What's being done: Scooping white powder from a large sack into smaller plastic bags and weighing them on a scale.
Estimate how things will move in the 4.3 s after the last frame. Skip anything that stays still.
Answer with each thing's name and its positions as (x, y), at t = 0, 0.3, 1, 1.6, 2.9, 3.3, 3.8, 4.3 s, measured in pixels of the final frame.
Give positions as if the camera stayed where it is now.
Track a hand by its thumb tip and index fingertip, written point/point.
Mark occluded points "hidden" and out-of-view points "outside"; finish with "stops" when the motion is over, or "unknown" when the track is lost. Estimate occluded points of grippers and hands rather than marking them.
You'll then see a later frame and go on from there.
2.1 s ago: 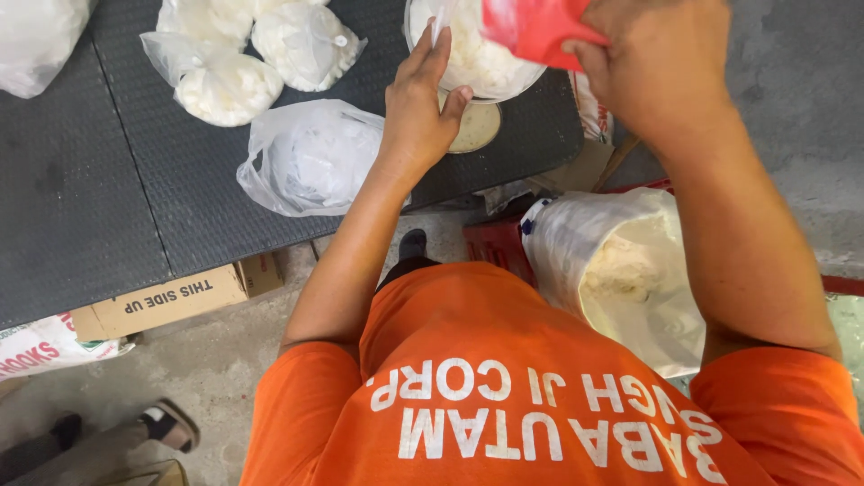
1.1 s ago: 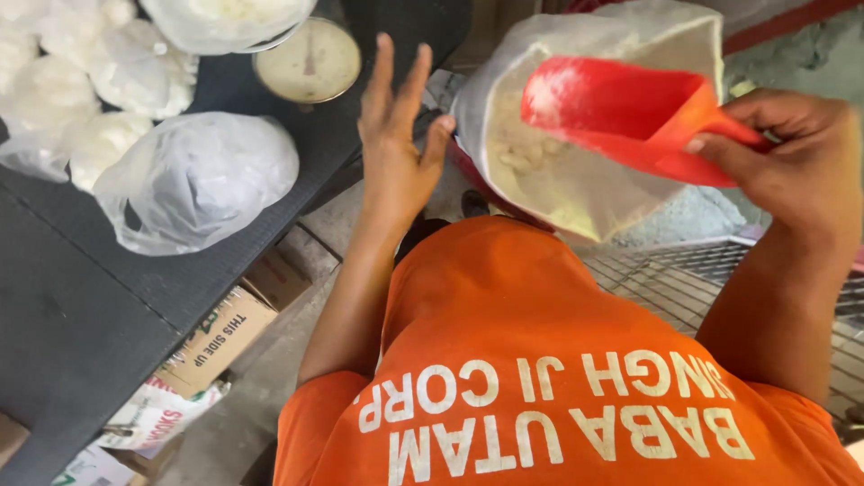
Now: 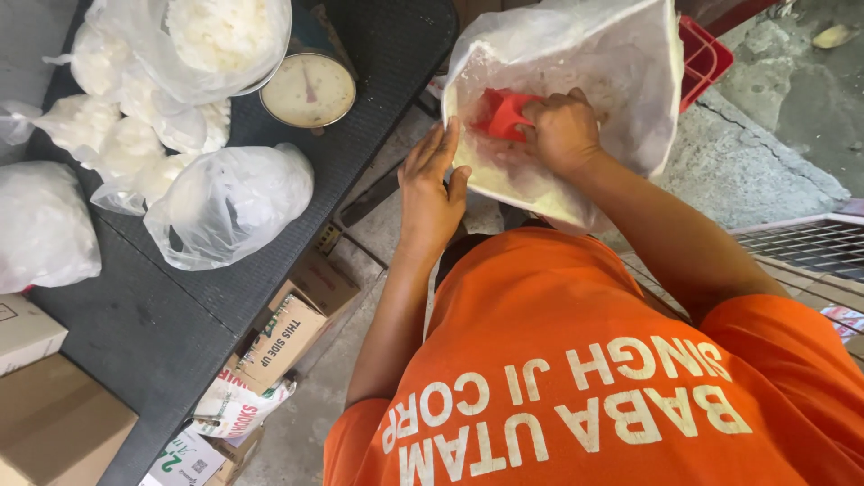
red plastic scoop: (508, 115) (509, 122) (504, 167) outside outside (272, 125) (461, 171) (406, 225)
clear plastic bag of white powder: (216, 38) (216, 38) (216, 38) (181, 104) (114, 132) (54, 188) stops
left hand: (466, 170)/(453, 121) (469, 171)/(458, 121) (410, 166)/(389, 114) (205, 155)/(128, 124) (212, 149)/(126, 123) (388, 200)/(339, 151) (440, 197)/(403, 148) (454, 231)/(427, 185)
right hand: (524, 134)/(530, 120) (524, 137)/(528, 124) (603, 159)/(615, 152) (295, 63)/(285, 35) (250, 58)/(244, 37) (449, 81)/(465, 74) (569, 166)/(578, 156) (496, 187)/(493, 165)

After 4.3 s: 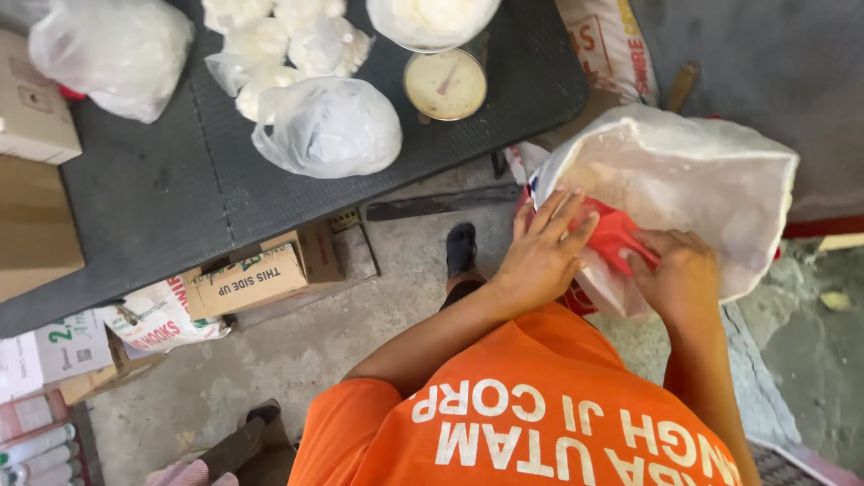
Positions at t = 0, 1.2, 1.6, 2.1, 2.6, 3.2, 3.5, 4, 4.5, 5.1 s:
red plastic scoop: (610, 235) (646, 241) stops
clear plastic bag of white powder: (432, 16) (513, 5) outside outside outside (502, 22) (509, 44) (513, 44) (526, 68) (529, 74)
left hand: (581, 267)/(593, 218) (480, 45)/outside (476, 11)/outside outside outside (472, 99)/outside (519, 76)/(495, 18) (523, 69)/(494, 15) (510, 18)/(519, 17) (478, 6)/(506, 24)
right hand: (631, 254)/(640, 236) outside (545, 8)/outside outside outside (572, 87)/outside (543, 83)/outside (519, 60)/outside (512, 81)/outside outside/(568, 4)

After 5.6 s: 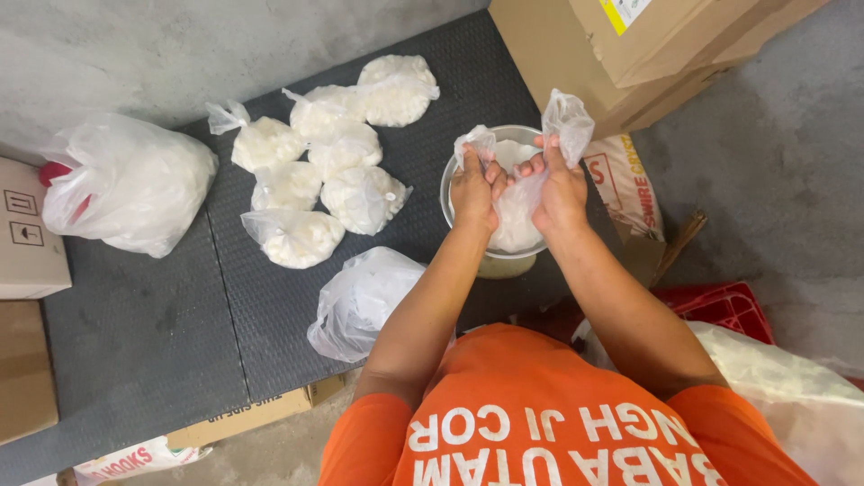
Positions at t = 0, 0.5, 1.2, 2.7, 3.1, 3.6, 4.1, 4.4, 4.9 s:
clear plastic bag of white powder: (516, 203) (509, 192) (514, 198) (507, 207) (498, 199) (484, 212) (485, 218) (484, 216) (473, 214)
left hand: (466, 144)/(492, 157) (525, 209)/(511, 152) (511, 177)/(510, 166) (510, 164)/(511, 140) (465, 157)/(468, 127) (466, 172)/(459, 164) (452, 177)/(448, 177) (447, 172)/(442, 175) (424, 167)/(421, 170)
right hand: (554, 137)/(537, 144) (521, 140)/(527, 132) (565, 121)/(557, 122) (526, 190)/(509, 164) (532, 165)/(514, 140) (500, 180)/(480, 161) (487, 181)/(472, 168) (482, 189)/(470, 198) (463, 199)/(449, 193)

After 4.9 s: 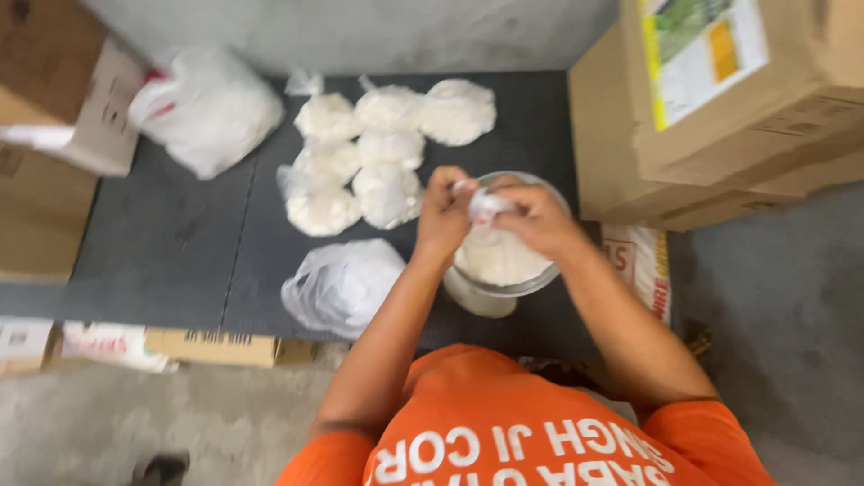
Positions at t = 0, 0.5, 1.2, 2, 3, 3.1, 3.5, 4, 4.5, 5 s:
clear plastic bag of white powder: (497, 243) (499, 239) (519, 225) (498, 228) (492, 241) (492, 243) (493, 248) (492, 252) (483, 255) (438, 194)
left hand: (471, 183)/(467, 184) (478, 167)/(474, 173) (498, 151)/(492, 153) (484, 229)/(485, 159) (481, 251)/(484, 193) (481, 251)/(484, 198) (484, 245)/(484, 208) (470, 241)/(481, 215) (464, 244)/(466, 226) (420, 158)/(416, 146)
right hand: (493, 225)/(483, 214) (507, 212)/(495, 201) (499, 281)/(493, 270) (513, 227)/(535, 173) (479, 258)/(490, 190) (481, 258)/(491, 196) (498, 249)/(496, 217) (491, 243)/(494, 225) (505, 248)/(504, 237) (478, 167)/(482, 153)

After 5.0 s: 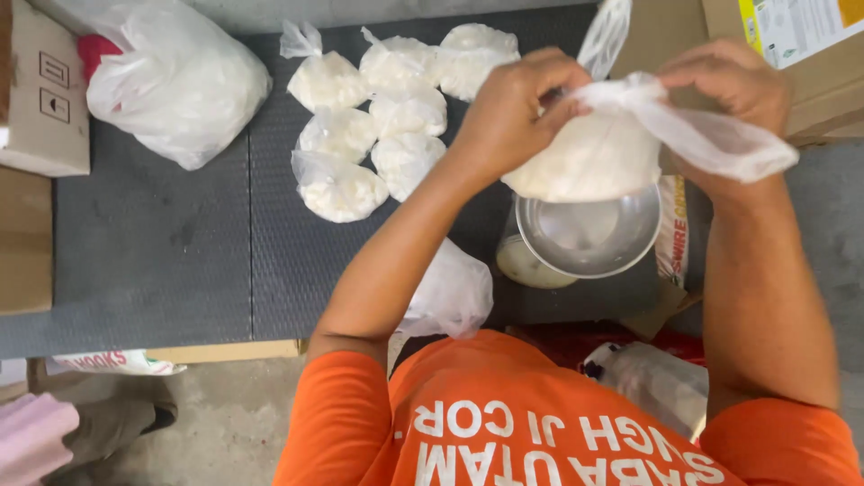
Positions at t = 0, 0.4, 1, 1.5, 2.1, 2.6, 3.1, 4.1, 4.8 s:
clear plastic bag of white powder: (594, 146) (483, 63) (467, 91) (467, 95) (548, 133) stops
empty clear plastic bag: hidden hidden hidden hidden hidden (401, 241) (443, 248) (640, 321) (586, 320)
left hand: (586, 106)/(584, 91) (483, 54)/(481, 47) (461, 89)/(459, 82) (456, 94)/(454, 90) (458, 86)/(458, 71) (387, 258)/(393, 254) (421, 247)/(426, 234) (646, 323)/(668, 268) (550, 260)/(556, 256)
right hand: (641, 110)/(653, 92) (521, 60)/(522, 48) (491, 83)/(485, 82) (483, 90)/(480, 88) (472, 76)/(465, 62) (429, 237)/(415, 227) (469, 239)/(464, 214) (668, 325)/(663, 321) (611, 388)/(609, 354)

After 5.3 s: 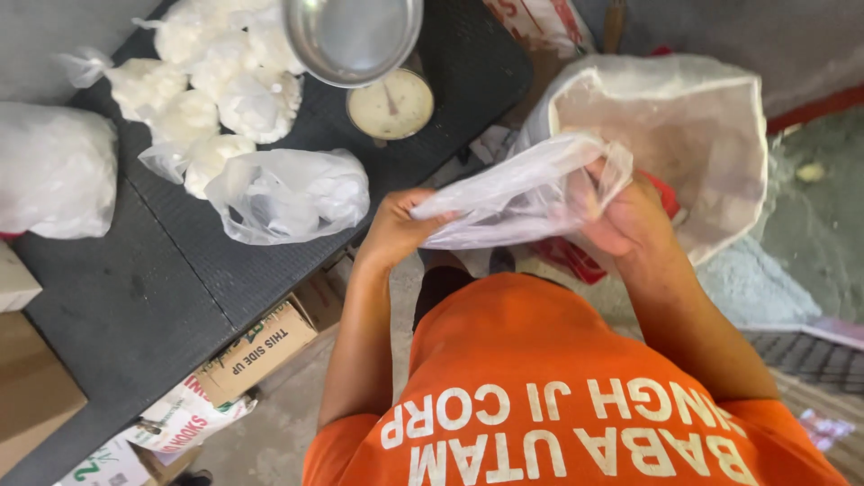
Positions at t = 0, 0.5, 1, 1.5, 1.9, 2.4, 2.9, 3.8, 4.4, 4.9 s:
red plastic scoop: (661, 196) (661, 196) (661, 196) (661, 196) (661, 196) (661, 196) (661, 196) (661, 196) (728, 188) (686, 197)
empty clear plastic bag: (520, 193) (425, 84) (397, 44) (421, 54) (424, 32) (410, 53) (441, 49) (428, 54) (445, 28) (445, 28)
left hand: (452, 224)/(449, 211) (336, 114)/(328, 82) (346, 108)/(352, 89) (341, 123)/(345, 73) (351, 124)/(357, 60) (336, 119)/(328, 52) (372, 109)/(353, 45) (381, 109)/(351, 33) (584, 188)/(601, 129) (590, 153)/(565, 100)
right hand: (597, 157)/(576, 157) (522, 77)/(515, 65) (466, 51)/outside (492, 58)/outside (430, 85)/(405, 79) (444, 123)/(427, 83) (411, 132)/(385, 101) (425, 131)/(406, 94) (658, 222)/(671, 196) (688, 194)/(720, 159)

